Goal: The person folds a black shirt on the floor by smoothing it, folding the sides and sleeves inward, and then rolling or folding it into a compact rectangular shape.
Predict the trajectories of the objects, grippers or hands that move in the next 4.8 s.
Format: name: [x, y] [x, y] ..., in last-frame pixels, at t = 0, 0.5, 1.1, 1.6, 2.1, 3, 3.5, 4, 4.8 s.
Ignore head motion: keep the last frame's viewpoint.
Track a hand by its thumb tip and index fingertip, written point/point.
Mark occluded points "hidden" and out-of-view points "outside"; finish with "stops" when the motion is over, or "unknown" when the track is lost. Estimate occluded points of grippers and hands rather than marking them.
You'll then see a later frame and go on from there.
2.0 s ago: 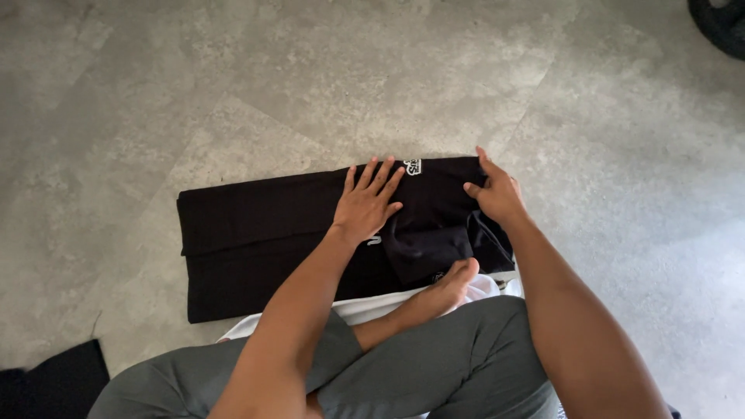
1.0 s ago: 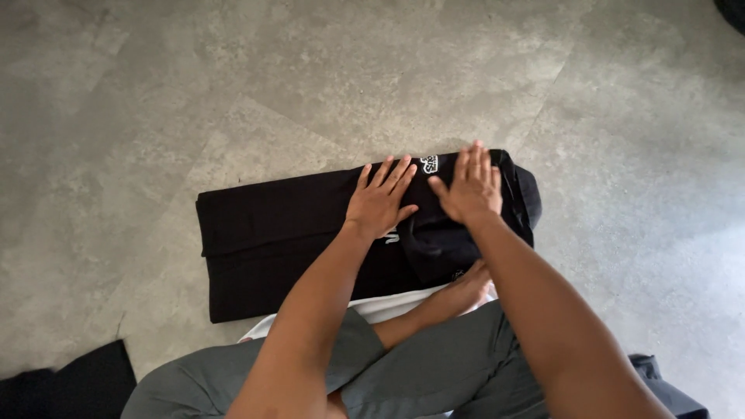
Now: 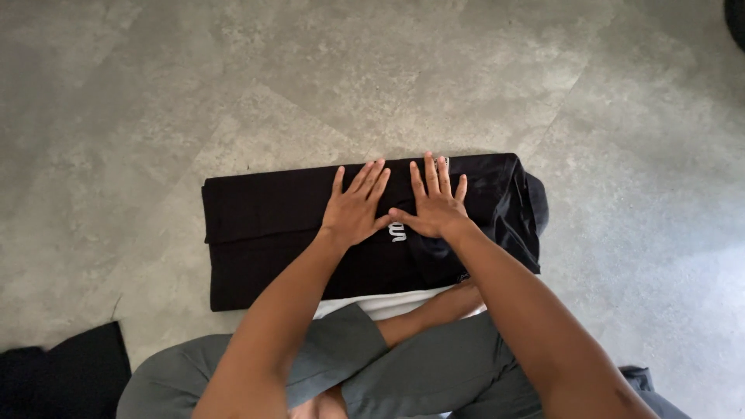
black shirt with white logos: [372, 232] [373, 235] [376, 240] [386, 229] [393, 226] [373, 206] [375, 208] [377, 210] [379, 214]
left hand: [395, 215]/[388, 171] [394, 218]/[383, 174] [274, 211]/[249, 179] [261, 216]/[224, 187] [266, 215]/[219, 188] [420, 238]/[426, 220] [425, 204]/[419, 198] [418, 190]/[415, 190] [414, 165]/[418, 170]
right hand: [386, 211]/[412, 165] [387, 212]/[412, 169] [397, 211]/[414, 173] [407, 197]/[420, 157] [404, 199]/[419, 157] [508, 216]/[481, 190] [498, 228]/[486, 180] [496, 195]/[501, 198] [478, 189]/[513, 134]

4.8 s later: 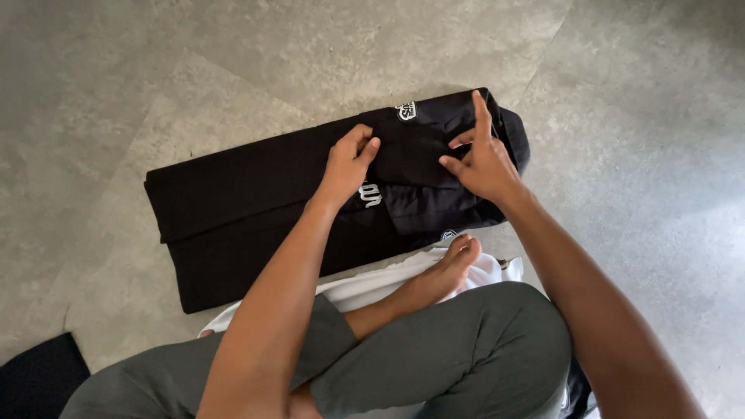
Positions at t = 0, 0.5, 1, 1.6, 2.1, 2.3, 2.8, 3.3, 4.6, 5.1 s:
black shirt with white logos: [339, 196] [336, 199] [326, 195] [330, 195] [335, 190] [342, 190] [351, 205] [347, 201] stops
left hand: [374, 139]/[379, 144] [375, 136]/[370, 130] [372, 145]/[349, 121] [368, 182]/[371, 175] [361, 184]/[364, 154] [321, 219]/[321, 189] [272, 254]/[263, 236] [264, 253]/[265, 240] [234, 234]/[231, 228] [232, 244]/[229, 238]
right hand: [444, 161]/[479, 96] [468, 129]/[495, 93] [467, 137]/[484, 110] [445, 169]/[449, 135] [458, 163]/[465, 128] [461, 178]/[478, 133] [475, 192]/[491, 168] [493, 203]/[496, 199] [476, 163]/[486, 149] [470, 154]/[477, 138]

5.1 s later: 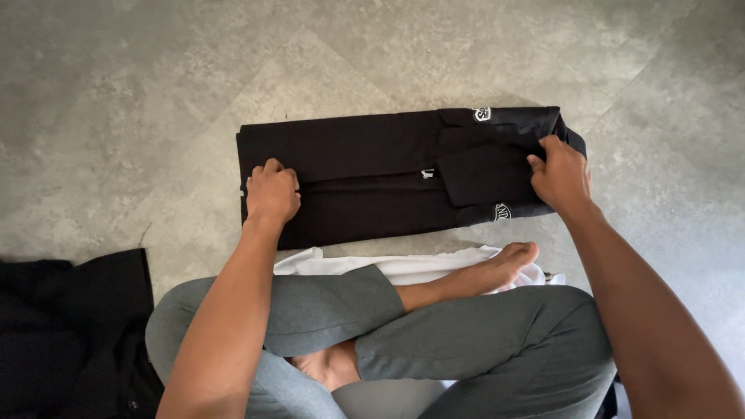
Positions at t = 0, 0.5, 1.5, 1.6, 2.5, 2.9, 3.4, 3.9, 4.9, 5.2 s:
black shirt with white logos: [406, 177] [405, 175] [406, 178] [405, 178] [400, 183] [402, 177] [393, 161] [394, 166] [391, 183] [391, 181]
left hand: [294, 196]/[292, 191] [292, 200]/[288, 191] [372, 203]/[368, 179] [370, 201]/[366, 187] [478, 265]/[482, 209] [469, 263]/[472, 208] [471, 238]/[466, 181] [458, 246]/[460, 198] [297, 247]/[280, 209] [300, 245]/[280, 207]
right hand: [532, 158]/[541, 146] [523, 161]/[536, 150] [523, 161]/[539, 151] [523, 159]/[539, 150] [517, 161]/[533, 152] [522, 160]/[541, 143] [479, 230]/[481, 182] [475, 242]/[479, 189] [468, 261]/[474, 206] [487, 246]/[501, 195]

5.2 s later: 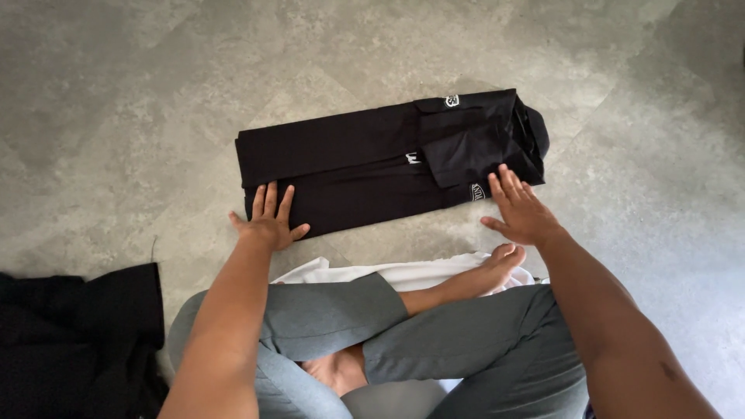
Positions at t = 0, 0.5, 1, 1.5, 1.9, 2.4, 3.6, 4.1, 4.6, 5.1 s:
black shirt with white logos: [391, 164] [396, 163] [403, 159] [410, 144] [416, 137] [440, 143] [431, 142] stops
left hand: [308, 223]/[290, 190] [313, 224]/[294, 190] [317, 213]/[294, 177] [280, 172]/[243, 174] [289, 175]/[255, 175] [296, 165]/[289, 168] [300, 160]/[287, 170] [295, 165]/[284, 169] [291, 167]/[283, 162] [298, 165]/[282, 147]
right hand: [479, 222]/[490, 176] [498, 201]/[522, 169] [502, 196]/[529, 174] [458, 200]/[472, 161] [429, 198]/[448, 163] [463, 173]/[475, 163] [368, 196]/[370, 163] [328, 184]/[337, 154] [328, 189]/[333, 159] [325, 190]/[331, 158]

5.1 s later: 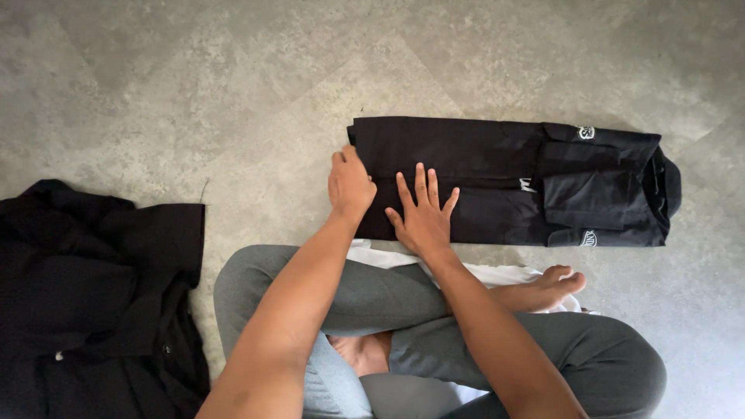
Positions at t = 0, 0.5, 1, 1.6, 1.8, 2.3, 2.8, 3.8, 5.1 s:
black shirt with white logos: [509, 183] [509, 183] [509, 184] [511, 184] [511, 183] [511, 182] [510, 183] [511, 188] [523, 191]
left hand: [365, 177]/[352, 154] [376, 178]/[356, 163] [367, 169]/[353, 182] [375, 164]/[358, 149] [375, 165]/[363, 149] [383, 166]/[368, 151] [380, 164]/[355, 167] [388, 174]/[374, 162] [370, 161]/[358, 134]

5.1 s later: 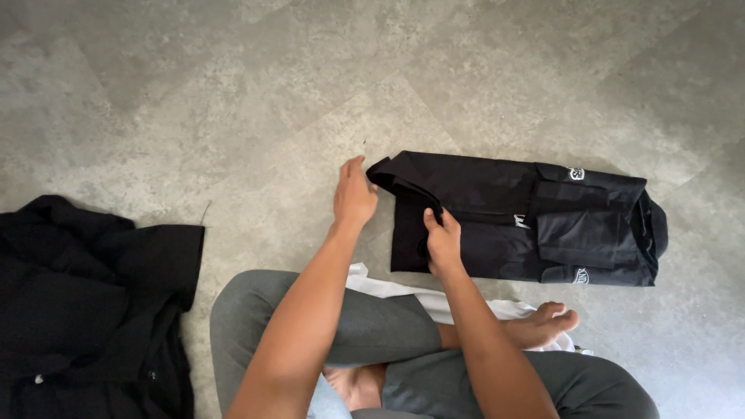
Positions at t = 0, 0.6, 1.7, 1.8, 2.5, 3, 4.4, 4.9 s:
black shirt with white logos: [516, 220] [517, 222] [521, 223] [526, 224] [531, 228] stops
left hand: [372, 186]/[361, 160] [371, 191]/[378, 179] [393, 188]/[375, 169] [400, 190]/[386, 170] [417, 195]/[416, 188] [418, 213]/[419, 200] [403, 213]/[395, 201] [403, 215]/[394, 206]
right hand: [426, 207]/[424, 201] [429, 206]/[427, 200] [432, 205]/[434, 199] [432, 204]/[434, 199] [424, 216]/[438, 207] [431, 216]/[437, 208] [435, 213]/[443, 182] [442, 214]/[447, 191]

